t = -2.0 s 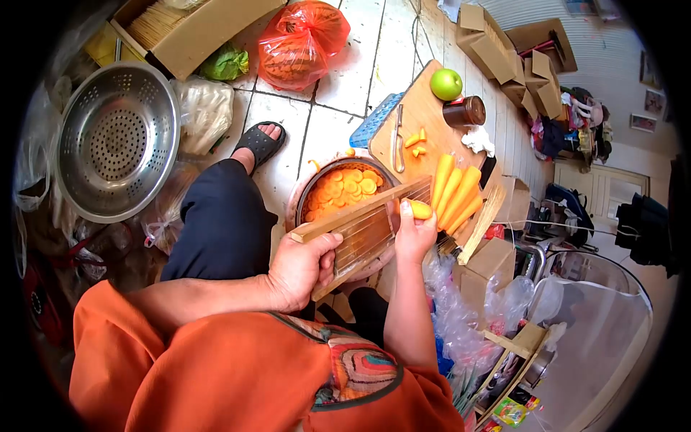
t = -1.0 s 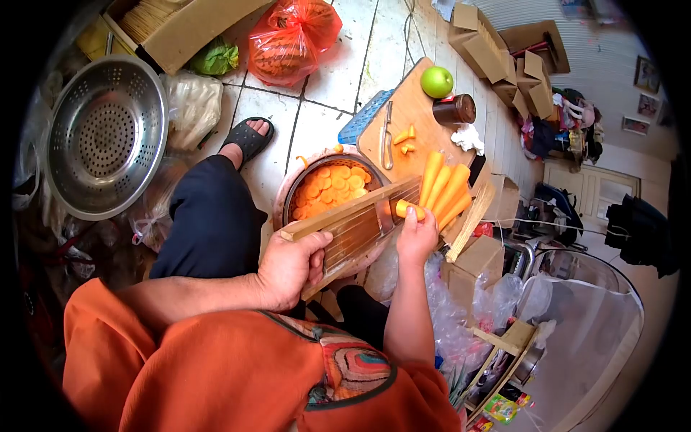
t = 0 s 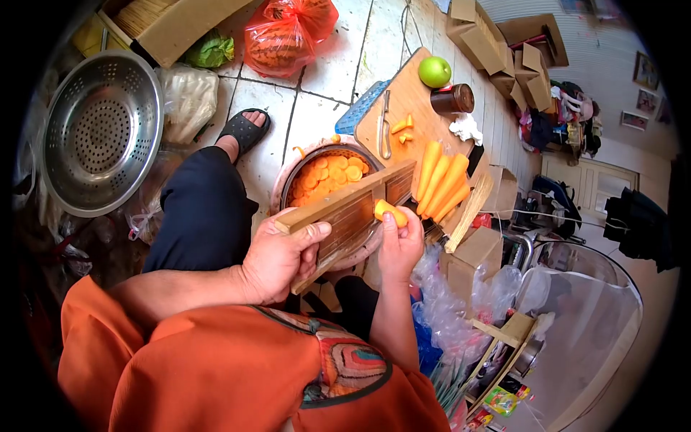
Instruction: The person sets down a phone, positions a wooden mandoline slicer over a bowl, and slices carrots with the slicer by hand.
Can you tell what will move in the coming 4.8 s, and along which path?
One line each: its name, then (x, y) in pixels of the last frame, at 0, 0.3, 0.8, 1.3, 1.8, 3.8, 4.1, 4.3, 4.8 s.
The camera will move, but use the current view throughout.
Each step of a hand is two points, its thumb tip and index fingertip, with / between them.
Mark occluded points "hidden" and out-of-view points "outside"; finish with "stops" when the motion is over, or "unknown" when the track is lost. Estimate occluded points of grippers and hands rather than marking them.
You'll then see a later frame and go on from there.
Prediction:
short peeled carrot piece: (390, 213) (388, 201) (382, 210) (385, 203) (392, 194) (400, 189) (366, 214) (398, 192) (384, 200)
right hand: (387, 214)/(395, 209) (385, 200)/(399, 195) (381, 208)/(394, 204) (377, 202)/(390, 198) (383, 192)/(394, 188) (397, 193)/(404, 185) (370, 217)/(378, 207) (396, 197)/(401, 191) (382, 203)/(388, 197)

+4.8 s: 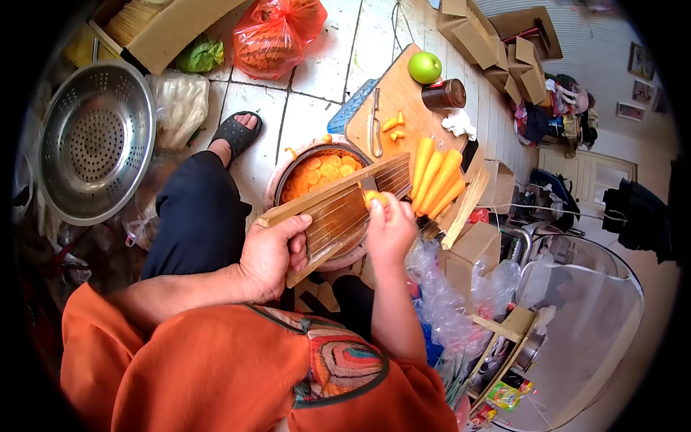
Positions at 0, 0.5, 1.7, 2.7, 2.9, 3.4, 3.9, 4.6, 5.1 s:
short peeled carrot piece: (375, 199) (388, 191) (377, 194) (382, 197) (385, 194) (371, 203) (382, 196) (370, 200) (368, 202)
right hand: (373, 202)/(379, 195) (391, 190)/(396, 188) (379, 196)/(386, 195) (385, 191)/(386, 196) (389, 191)/(390, 192) (376, 203)/(381, 199) (383, 198)/(387, 195) (374, 201)/(378, 197) (371, 205)/(375, 202)

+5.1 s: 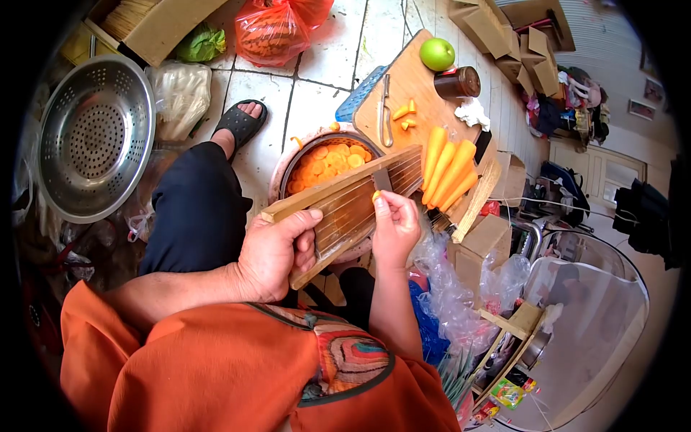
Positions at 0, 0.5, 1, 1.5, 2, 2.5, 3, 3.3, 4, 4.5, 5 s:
wooden mandoline slicer: (343, 210) (346, 212) (350, 213) (356, 201) (359, 192) (367, 181) (367, 190) (361, 202) (347, 204) stops
short peeled carrot piece: (377, 195) (377, 195) (393, 177) (405, 163) (406, 162) (422, 139) (424, 144) (422, 155) (409, 155) stops
long peeled carrot: (455, 168) (455, 168) (455, 168) (455, 168) (455, 168) (459, 162) (465, 168) (460, 196) (435, 198) (436, 199) (432, 205)
right hand: (380, 199)/(385, 195) (381, 196)/(385, 194) (391, 188)/(392, 186) (413, 140)/(415, 138) (414, 162)/(417, 159) (443, 175)/(460, 174) (459, 186)/(464, 188) (479, 218)/(488, 204) (418, 199)/(434, 179) (410, 207)/(429, 178) (392, 207)/(412, 188)

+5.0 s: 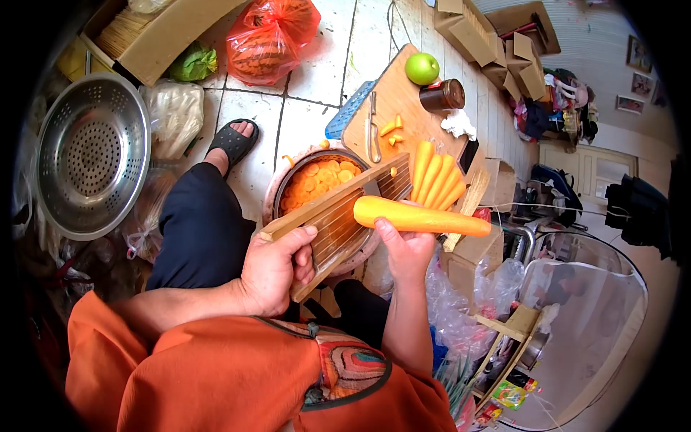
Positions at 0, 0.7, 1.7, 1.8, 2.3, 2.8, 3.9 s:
long peeled carrot: (419, 218) (418, 219) (434, 201) (428, 207) (411, 228) (422, 209) (425, 205)
right hand: (380, 222)/(399, 203) (378, 212)/(392, 201) (395, 197)/(403, 191) (387, 203)/(397, 197) (372, 212)/(382, 207) (383, 197)/(389, 195) (393, 209)/(407, 193)

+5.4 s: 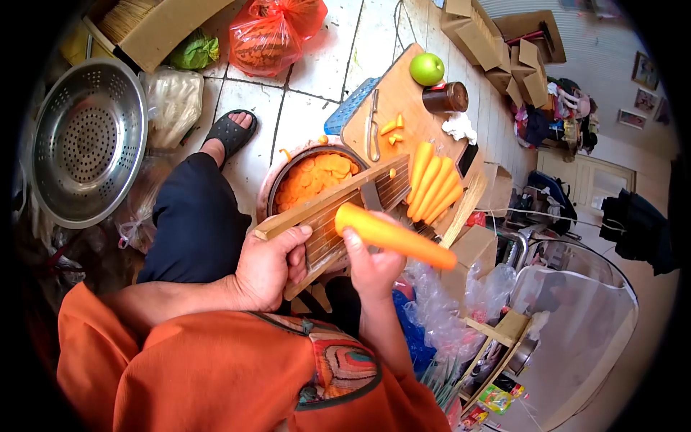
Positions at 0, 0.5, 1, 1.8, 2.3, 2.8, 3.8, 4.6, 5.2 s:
long peeled carrot: (394, 237) (411, 214) (421, 203) (419, 203) (410, 210) (419, 201) (388, 235) (388, 229) (414, 203)
right hand: (362, 221)/(374, 209) (373, 205)/(381, 198) (382, 195)/(388, 191) (400, 194)/(407, 188) (393, 205)/(403, 197) (393, 200)/(399, 194) (365, 220)/(377, 213) (362, 213)/(376, 207) (382, 196)/(386, 193)

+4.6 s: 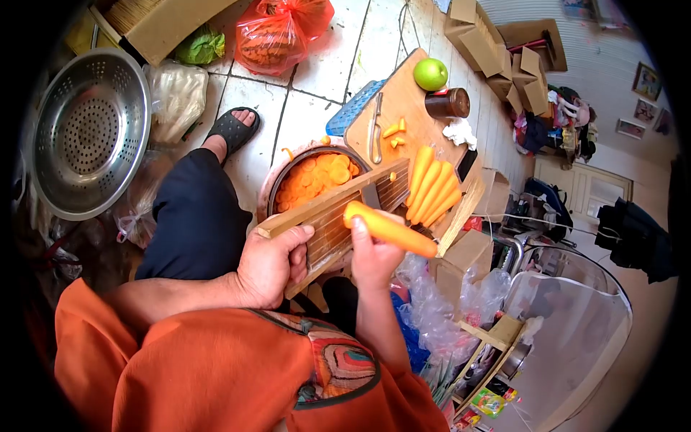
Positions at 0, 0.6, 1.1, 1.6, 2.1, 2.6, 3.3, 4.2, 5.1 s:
wooden mandoline slicer: (334, 224) (339, 224) (340, 224) (350, 234) (359, 223) (351, 216) (357, 216) (356, 213) (346, 233)
short peeled carrot piece: (393, 176) (396, 179) (398, 180) (418, 204) (415, 198) (410, 190) (414, 190) (408, 185) (410, 197)
long peeled carrot: (390, 230) (414, 206) (409, 210) (421, 223) (405, 209) (402, 203) (404, 208) (401, 210) (397, 219)
pink-rimmed colander bowl of carrot slices: (318, 204) (318, 204) (318, 204) (318, 204) (317, 209) (317, 210) (312, 211) (321, 208) (335, 234)
left hand: (309, 227)/(299, 240) (311, 229)/(303, 240) (311, 228)/(302, 240) (309, 223)/(303, 237) (300, 217)/(289, 242) (300, 221)/(295, 190) (300, 219)/(292, 236) (298, 222)/(288, 247) (310, 230)/(302, 244)
right hand: (365, 214)/(379, 209) (383, 198)/(388, 195) (381, 196)/(384, 194) (377, 224)/(392, 218) (311, 249)/(315, 247) (325, 264)/(333, 266) (342, 261)/(351, 255) (383, 212)/(384, 206) (384, 219)/(395, 209)

